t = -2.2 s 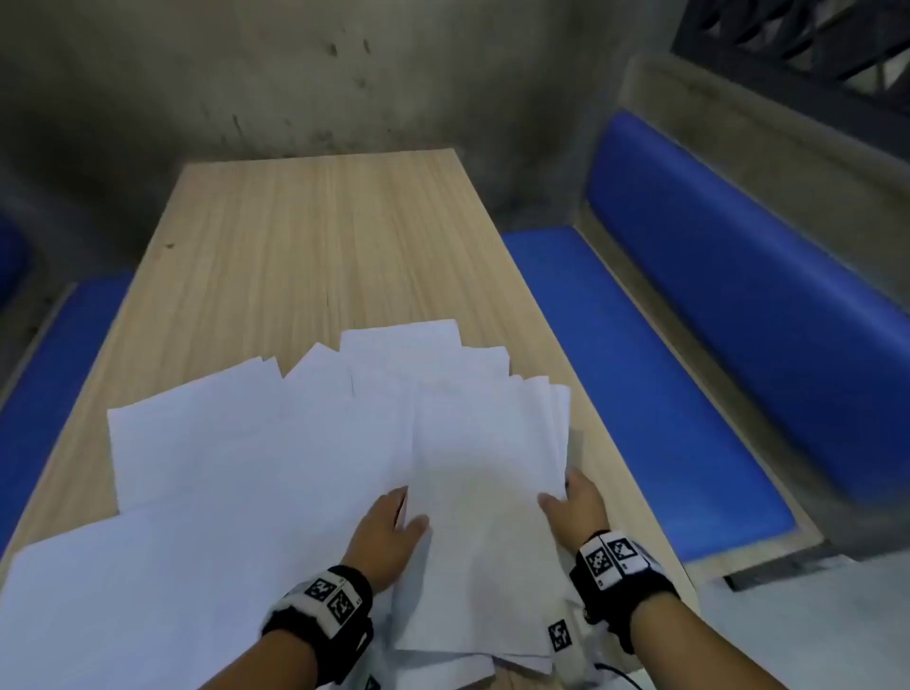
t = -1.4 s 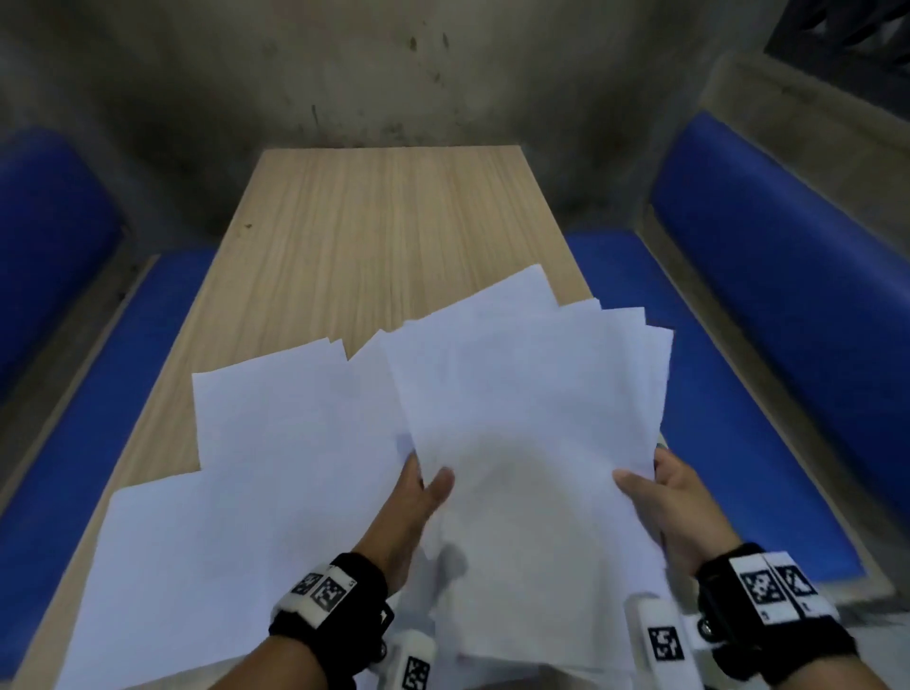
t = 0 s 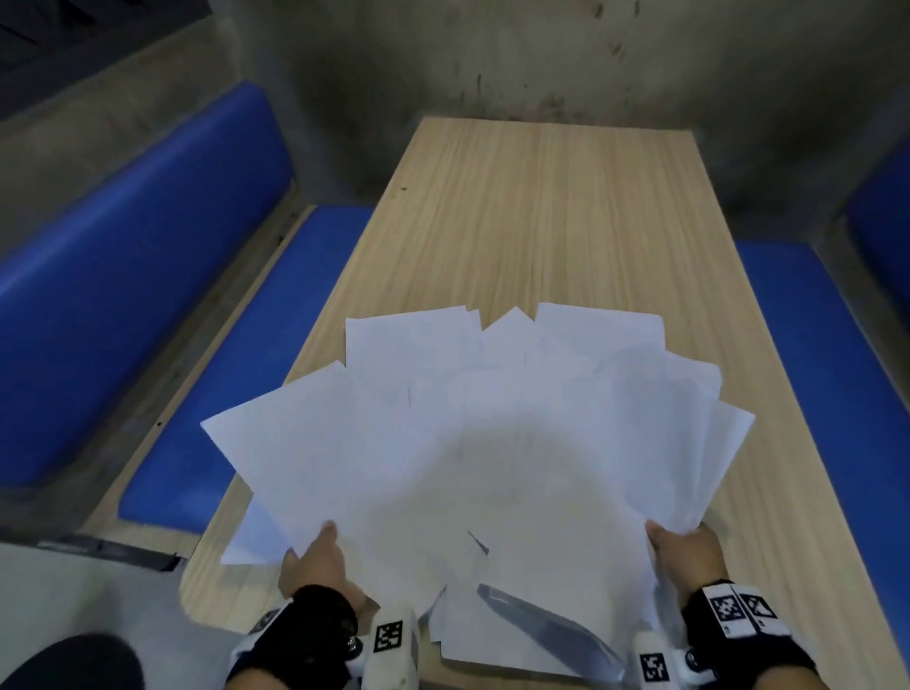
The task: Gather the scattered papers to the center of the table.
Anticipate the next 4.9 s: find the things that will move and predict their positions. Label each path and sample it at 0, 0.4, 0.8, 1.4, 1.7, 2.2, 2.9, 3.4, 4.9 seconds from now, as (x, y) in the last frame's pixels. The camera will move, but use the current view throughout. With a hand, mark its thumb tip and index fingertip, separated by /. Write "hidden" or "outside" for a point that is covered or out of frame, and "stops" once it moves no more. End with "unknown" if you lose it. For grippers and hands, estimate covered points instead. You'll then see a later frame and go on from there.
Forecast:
stack of white paper sheets: (547, 491) (573, 490) (621, 498) (587, 500) (607, 493) (590, 473) (600, 495) (595, 484) (625, 488)
left hand: (330, 526)/(307, 548) (318, 412)/(216, 348) (375, 359)/(368, 327) (487, 482)/(481, 474) (419, 424)/(424, 397) (509, 412)/(501, 378) (478, 460)/(412, 435) (400, 431)/(365, 430) (460, 422)/(454, 410)
right hand: (651, 527)/(653, 518) (653, 526)/(654, 518) (661, 534)/(658, 521) (659, 538)/(658, 527) (694, 550)/(696, 536) (674, 525)/(674, 516) (694, 535)/(691, 514) (678, 520)/(677, 505) (702, 542)/(702, 544)

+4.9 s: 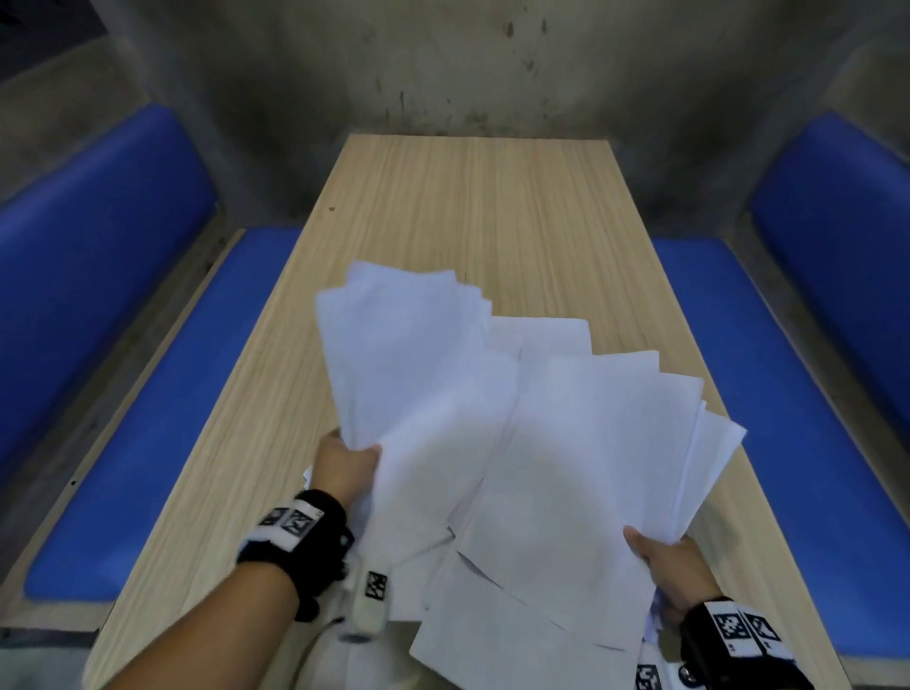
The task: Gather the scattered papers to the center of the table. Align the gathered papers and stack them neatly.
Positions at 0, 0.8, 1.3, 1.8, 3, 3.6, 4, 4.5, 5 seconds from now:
stack of white paper sheets: (547, 491) (527, 485) (621, 500) (594, 494) (585, 469) (573, 469) (545, 476) (518, 297) (484, 356)
left hand: (378, 449)/(373, 437) (465, 501)/(450, 458) (404, 472)/(333, 442) (363, 442)/(351, 425) (510, 430)/(526, 481) (479, 416)/(473, 427) (469, 435)/(462, 456) (443, 389)/(438, 368) (430, 416)/(419, 383)
right hand: (623, 530)/(624, 532) (624, 473)/(584, 496) (677, 520)/(678, 511) (646, 536)/(651, 532) (602, 521)/(607, 519) (621, 494)/(621, 489) (605, 478)/(638, 463) (604, 384)/(615, 342) (557, 403)/(595, 354)

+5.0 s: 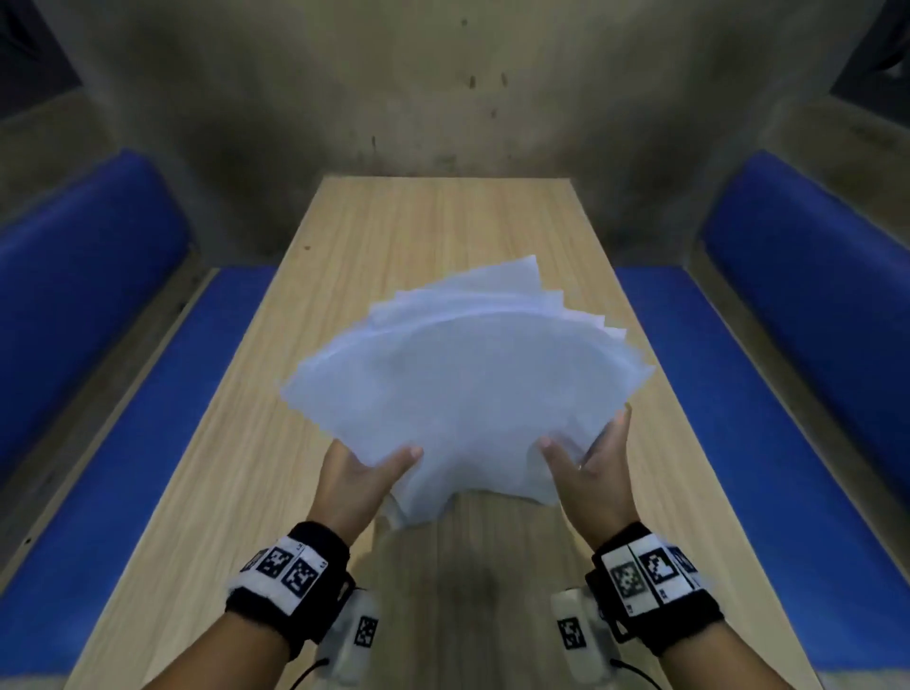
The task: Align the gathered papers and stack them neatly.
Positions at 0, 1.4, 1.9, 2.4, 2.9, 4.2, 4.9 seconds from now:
stack of white paper sheets: (472, 391) (476, 376) (478, 365) (456, 423) (450, 425) (454, 438) (476, 375)
left hand: (420, 452)/(408, 419) (411, 320)/(418, 325) (340, 415)/(344, 408) (345, 411)/(327, 358) (333, 396)/(341, 380) (339, 442)/(304, 399) (379, 370)/(392, 344)
right hand: (545, 436)/(581, 388) (584, 440)/(644, 418) (586, 410)/(586, 378) (563, 415)/(585, 353) (571, 413)/(561, 381) (567, 439)/(568, 417) (566, 378)/(586, 342)

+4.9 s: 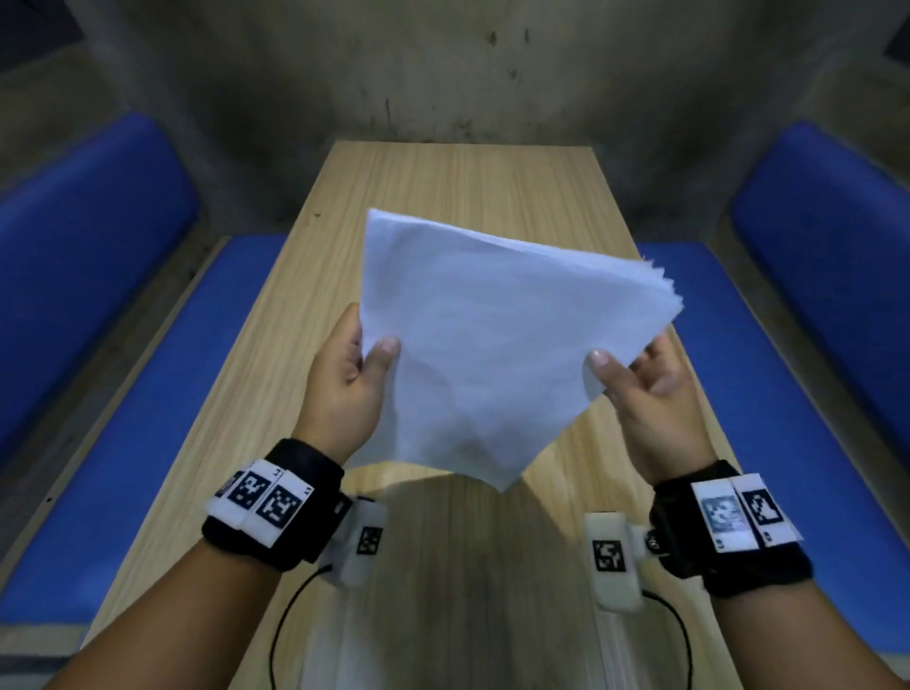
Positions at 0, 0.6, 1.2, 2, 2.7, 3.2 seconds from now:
stack of white paper sheets: (495, 344) (482, 372) (481, 379) (478, 385) (508, 373) (569, 465)
left hand: (394, 336)/(407, 309) (405, 354)/(326, 273) (378, 332)/(368, 291) (394, 405)/(387, 362) (427, 418)/(424, 399) (507, 471)/(505, 469)
right hand: (591, 351)/(613, 313) (584, 349)/(658, 266) (597, 349)/(608, 302) (549, 413)/(560, 359) (576, 433)/(575, 393) (644, 476)/(646, 464)

